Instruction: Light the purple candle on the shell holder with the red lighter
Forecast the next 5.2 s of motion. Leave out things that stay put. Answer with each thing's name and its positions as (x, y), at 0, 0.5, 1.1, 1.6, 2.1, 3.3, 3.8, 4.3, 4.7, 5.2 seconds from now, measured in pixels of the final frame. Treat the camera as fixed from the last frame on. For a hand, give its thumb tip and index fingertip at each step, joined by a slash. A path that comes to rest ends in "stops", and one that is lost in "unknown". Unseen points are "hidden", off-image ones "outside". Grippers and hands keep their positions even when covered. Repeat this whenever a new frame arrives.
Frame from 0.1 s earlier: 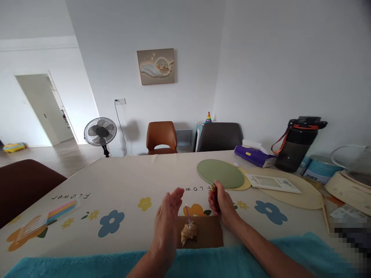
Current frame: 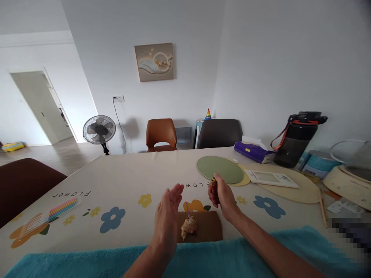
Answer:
red lighter: (215, 191) (195, 200) (199, 197) (195, 202) (195, 201) (214, 192) stops
right hand: (213, 175)/(211, 191) (193, 187)/(204, 204) (196, 183)/(207, 202) (194, 190)/(204, 203) (194, 190)/(204, 205) (216, 176)/(210, 191) (214, 177)/(211, 193) stops

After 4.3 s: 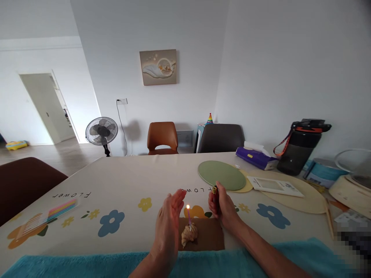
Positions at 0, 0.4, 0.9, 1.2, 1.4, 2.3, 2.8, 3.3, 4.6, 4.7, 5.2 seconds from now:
red lighter: (216, 198) (216, 198) (217, 196) (203, 204) (202, 202) (206, 202) (202, 208) (196, 212) (195, 210) (195, 210) (211, 202)
right hand: (215, 183)/(212, 200) (214, 183)/(212, 199) (214, 181)/(211, 197) (199, 186)/(202, 208) (199, 185)/(200, 206) (207, 186)/(201, 199) (198, 190)/(200, 214) (192, 195)/(200, 214) (193, 196)/(203, 214) (193, 197)/(202, 215) (211, 184)/(207, 203)

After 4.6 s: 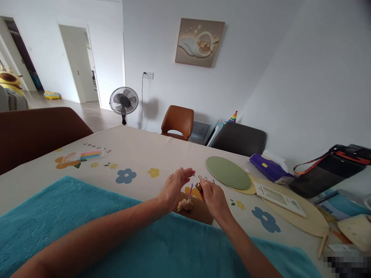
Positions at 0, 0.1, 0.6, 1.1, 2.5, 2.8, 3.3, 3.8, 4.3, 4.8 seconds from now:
red lighter: (200, 189) (200, 189) (214, 189) (224, 184) (220, 184) (204, 189) (199, 190) stops
right hand: (202, 178)/(206, 194) (202, 179)/(205, 195) (220, 174)/(211, 189) (213, 178)/(217, 186) (223, 170)/(216, 185) (204, 173)/(206, 194) (201, 178)/(204, 195) stops

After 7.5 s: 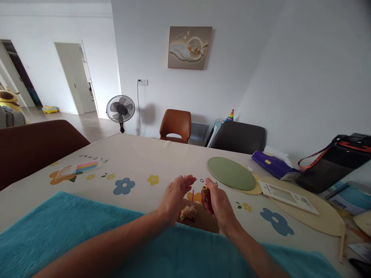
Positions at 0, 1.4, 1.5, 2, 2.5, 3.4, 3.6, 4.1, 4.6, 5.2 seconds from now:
red lighter: (207, 196) (200, 196) (200, 195) (224, 186) (232, 186) (227, 184) (221, 191) (213, 193) (209, 193) (205, 197)
right hand: (205, 178)/(206, 202) (201, 184)/(206, 201) (201, 184)/(206, 201) (230, 174)/(221, 185) (221, 181)/(225, 187) (220, 176)/(221, 187) (223, 174)/(216, 190) (216, 175)/(206, 195) (212, 175)/(205, 195) (204, 180)/(203, 202)

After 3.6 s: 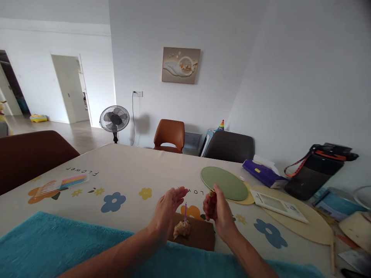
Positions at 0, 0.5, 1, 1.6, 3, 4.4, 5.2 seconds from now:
red lighter: (212, 202) (204, 205) (200, 205) (196, 210) (202, 204) (216, 196) (214, 198)
right hand: (214, 184)/(207, 201) (206, 186)/(197, 207) (203, 186)/(196, 208) (195, 191)/(194, 215) (203, 187)/(200, 208) (208, 193)/(211, 200) (207, 194)/(209, 198)

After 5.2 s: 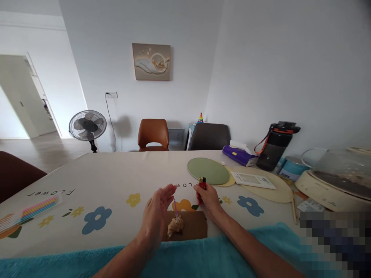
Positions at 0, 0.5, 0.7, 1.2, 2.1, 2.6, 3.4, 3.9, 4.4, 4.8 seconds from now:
red lighter: (202, 188) (198, 190) (197, 190) (193, 192) (184, 203) (183, 202) (181, 202) (183, 201) (203, 185) (202, 185)
right hand: (195, 186)/(198, 189) (204, 175)/(195, 186) (203, 174)/(194, 186) (197, 175)/(187, 191) (182, 185)/(187, 210) (181, 186)/(187, 209) (180, 188)/(189, 207) (182, 187)/(190, 207) (197, 179)/(199, 187) (195, 184)/(199, 191)

